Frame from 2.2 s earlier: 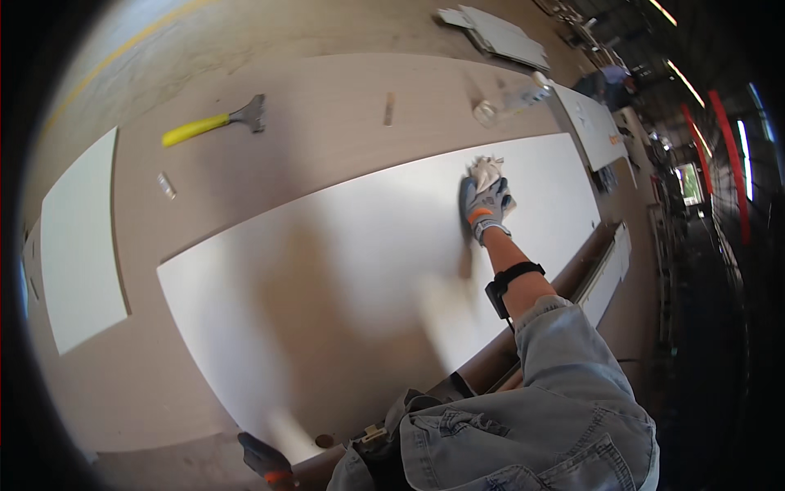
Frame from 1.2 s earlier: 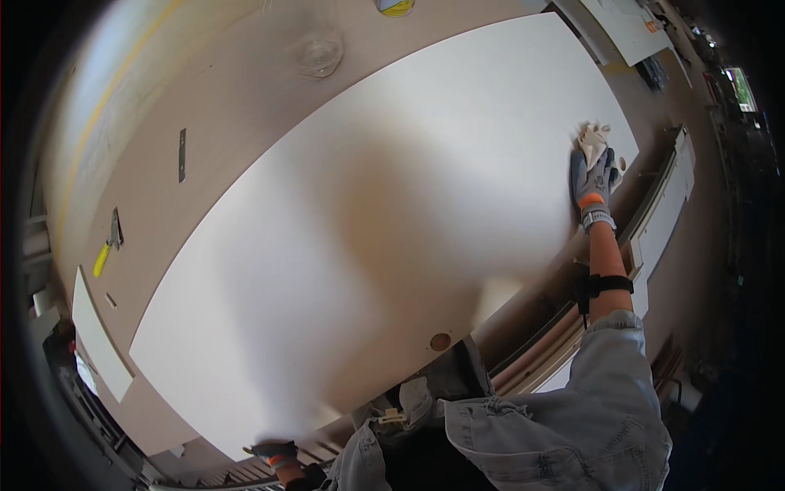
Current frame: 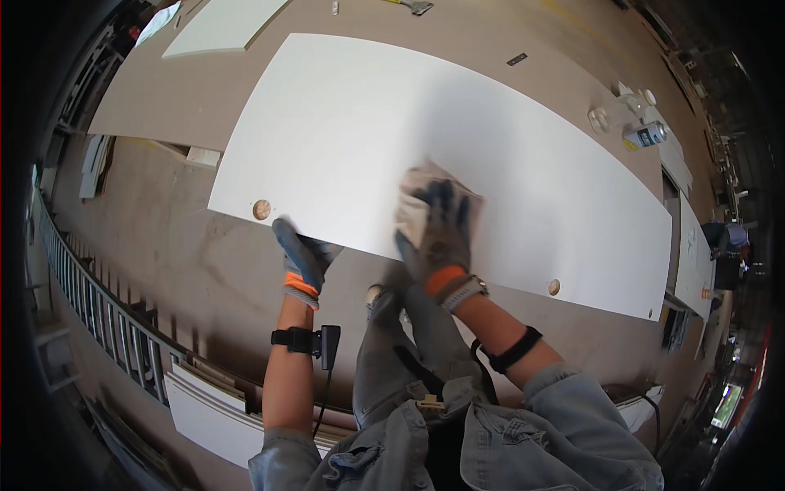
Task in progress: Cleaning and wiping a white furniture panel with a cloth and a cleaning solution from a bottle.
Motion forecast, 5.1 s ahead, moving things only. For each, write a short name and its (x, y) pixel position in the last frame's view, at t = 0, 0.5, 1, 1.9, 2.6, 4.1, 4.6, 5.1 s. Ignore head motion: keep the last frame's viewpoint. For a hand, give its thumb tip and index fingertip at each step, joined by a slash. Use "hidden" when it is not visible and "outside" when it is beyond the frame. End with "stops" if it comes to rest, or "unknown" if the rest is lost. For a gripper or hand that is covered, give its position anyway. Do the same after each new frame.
beige wiping cloth: (432, 199) (417, 220) (453, 173) (621, 216) (660, 248) (549, 198) (523, 238) (281, 153)
left hand: (276, 223)/(312, 214) (315, 232)/(346, 235) (320, 205)/(338, 202) unknown
right hand: (403, 232)/(423, 190) (402, 268)/(409, 221) (429, 204)/(446, 172) (609, 234)/(619, 219) (652, 255)/(662, 247) (521, 224)/(541, 199) (492, 269)/(523, 233) (271, 196)/(280, 156)

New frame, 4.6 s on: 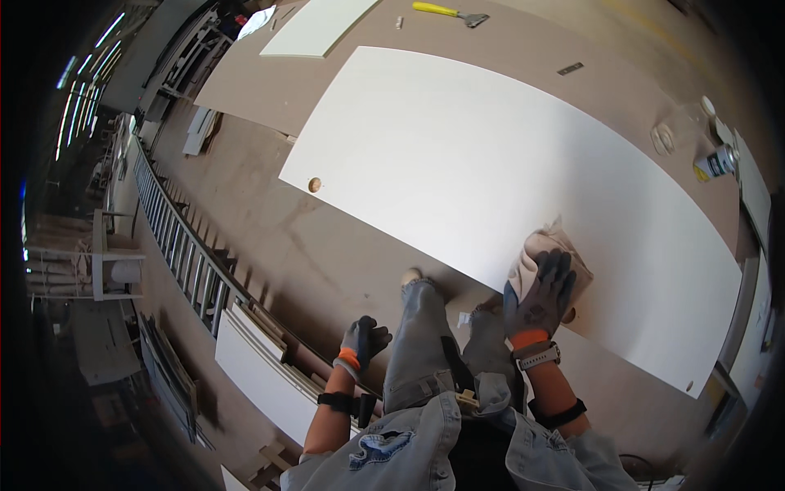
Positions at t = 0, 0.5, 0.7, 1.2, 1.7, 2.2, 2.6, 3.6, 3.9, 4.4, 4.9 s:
beige wiping cloth: (548, 258) (345, 150) (288, 178) (531, 238) (640, 291) (705, 321) (719, 246) (607, 317) (603, 363) (657, 454) (678, 407)
large white furniture panel: (546, 196) (546, 196) (546, 196) (546, 196) (546, 196) (546, 196) (546, 196) (546, 196) (546, 196) (577, 194) (650, 154)
left hand: (368, 318)/(376, 321) (336, 299)/(340, 302) (302, 300)/(308, 302) (343, 210)/(361, 219) (488, 291)/(527, 239) (492, 275)/(522, 244) (480, 274)/(511, 242) (480, 257)/(507, 229) (512, 280)/(542, 258) (524, 267)/(565, 241) (667, 91)/(669, 81)
right hand: (511, 283)/(548, 252) (332, 182)/(344, 152) (274, 193)/(278, 189) (585, 249)/(551, 206) (613, 293)/(634, 280) (695, 311)/(708, 314) (710, 235)/(717, 232) (582, 341)/(601, 314) (633, 364)/(619, 344) (655, 474)/(666, 456) (677, 433)/(690, 410)

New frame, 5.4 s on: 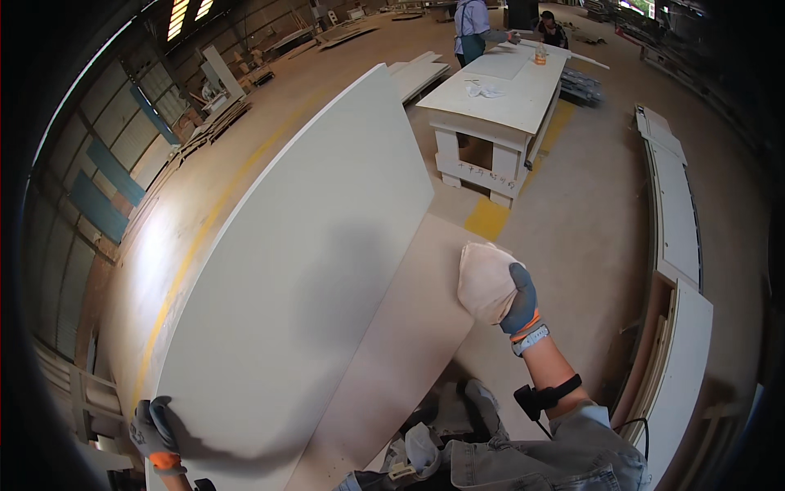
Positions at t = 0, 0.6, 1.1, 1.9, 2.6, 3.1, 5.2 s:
beige wiping cloth: (487, 282) (430, 130) hidden hidden hidden hidden (404, 191)
large white furniture panel: (294, 288) (315, 303) (282, 390) (325, 395) (372, 401) (373, 404) (382, 358)
left hand: (152, 402)/(160, 403) (168, 477)/(157, 471) (159, 433)/(168, 446) (204, 395)/(219, 416) (247, 394)/(257, 408) (291, 428)/(279, 440) (442, 325)/(404, 305)
right hand: (515, 262)/(489, 248) (437, 115)/(427, 120) (394, 142)/(395, 149) (421, 143)/(422, 147) (477, 159)/(486, 154) (499, 173)/(505, 172) (401, 206)/(406, 184)

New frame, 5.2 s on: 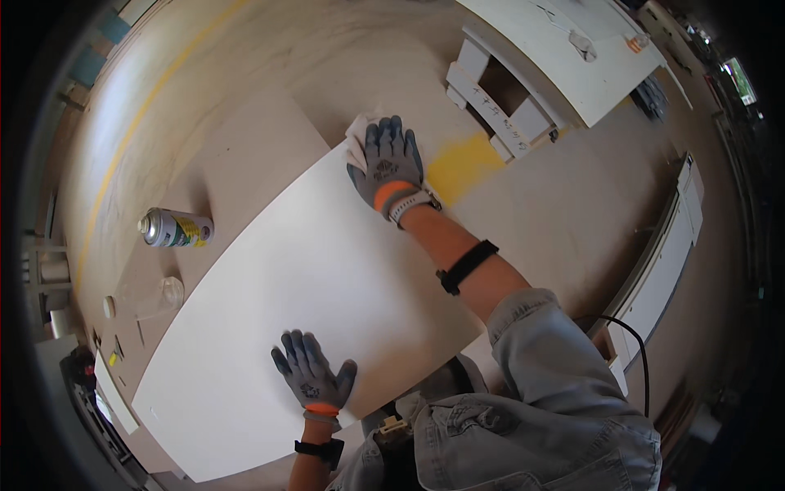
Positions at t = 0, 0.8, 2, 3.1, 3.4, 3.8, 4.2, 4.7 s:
beige wiping cloth: (367, 137) (392, 140) (491, 258) (371, 349) (387, 196) (338, 235) (320, 199) (212, 363)
left hand: (346, 362)/(305, 333) (351, 361)/(309, 329) (345, 352)/(309, 325) (262, 374)/(234, 356) (266, 378)/(239, 360) (260, 376)/(234, 364) (267, 377)/(241, 362) (179, 342)/(160, 332)
right hand: (353, 163)/(376, 127) (386, 175)/(409, 137) (477, 284)/(489, 246) (358, 377)/(360, 343) (350, 234)/(366, 196) (329, 278)/(326, 239) (305, 233)/(322, 190) (224, 393)/(207, 370)

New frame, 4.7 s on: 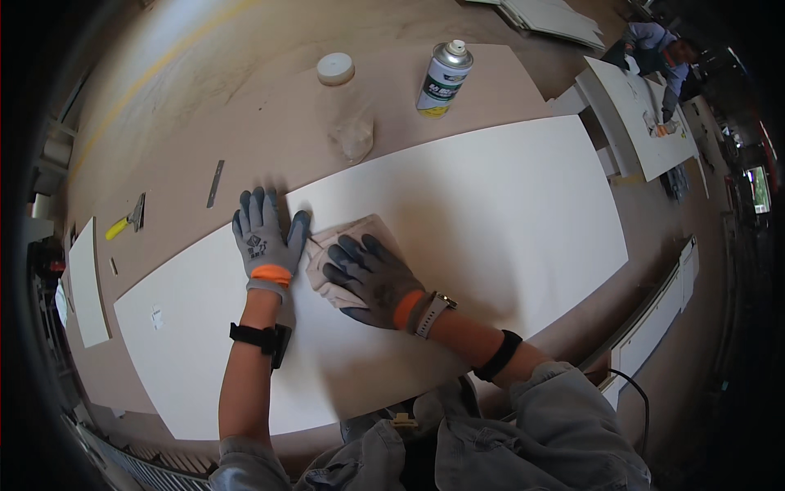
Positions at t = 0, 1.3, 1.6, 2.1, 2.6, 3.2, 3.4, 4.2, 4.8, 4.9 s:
beige wiping cloth: (347, 255) (529, 166) (317, 243) (353, 200) (322, 212) (166, 260) (132, 305) (181, 417) (360, 304) (373, 334)
left hand: (296, 216)/(269, 191) (246, 340)/(215, 329) (247, 336)/(222, 330) (253, 345)/(242, 330) (178, 404)/(164, 416) (181, 401)/(173, 406) (183, 413)/(187, 413) (207, 440)/(197, 425) (203, 429)/(208, 424) (201, 429)/(204, 421)
right hand: (345, 302)/(331, 264) (494, 187)/(517, 160) (307, 282)/(304, 245) (322, 224)/(346, 185) (301, 244)/(312, 203) (167, 289)/(161, 254) (141, 335)/(132, 311) (194, 430)/(174, 410) (339, 296)/(354, 274) (352, 326)/(368, 311)

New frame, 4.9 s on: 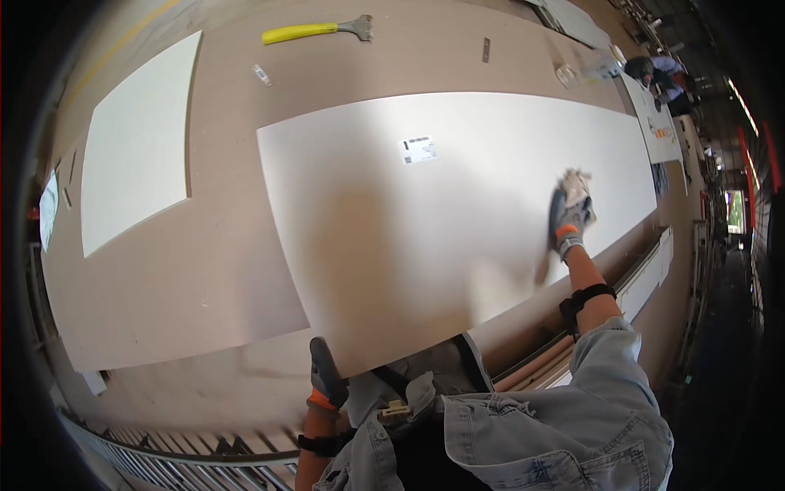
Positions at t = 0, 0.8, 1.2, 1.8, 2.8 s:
beige wiping cloth: (577, 191) (533, 240) (437, 279) (471, 296) (531, 232)
left hand: (346, 350)/(341, 340) (307, 331)/(324, 314) (272, 318)/(287, 299) (323, 290)/(279, 276) (411, 230)/(385, 201)
right hand: (559, 188)/(570, 178) (511, 256)/(533, 237) (423, 326)/(420, 294) (467, 338)/(466, 318) (516, 268)/(517, 236)

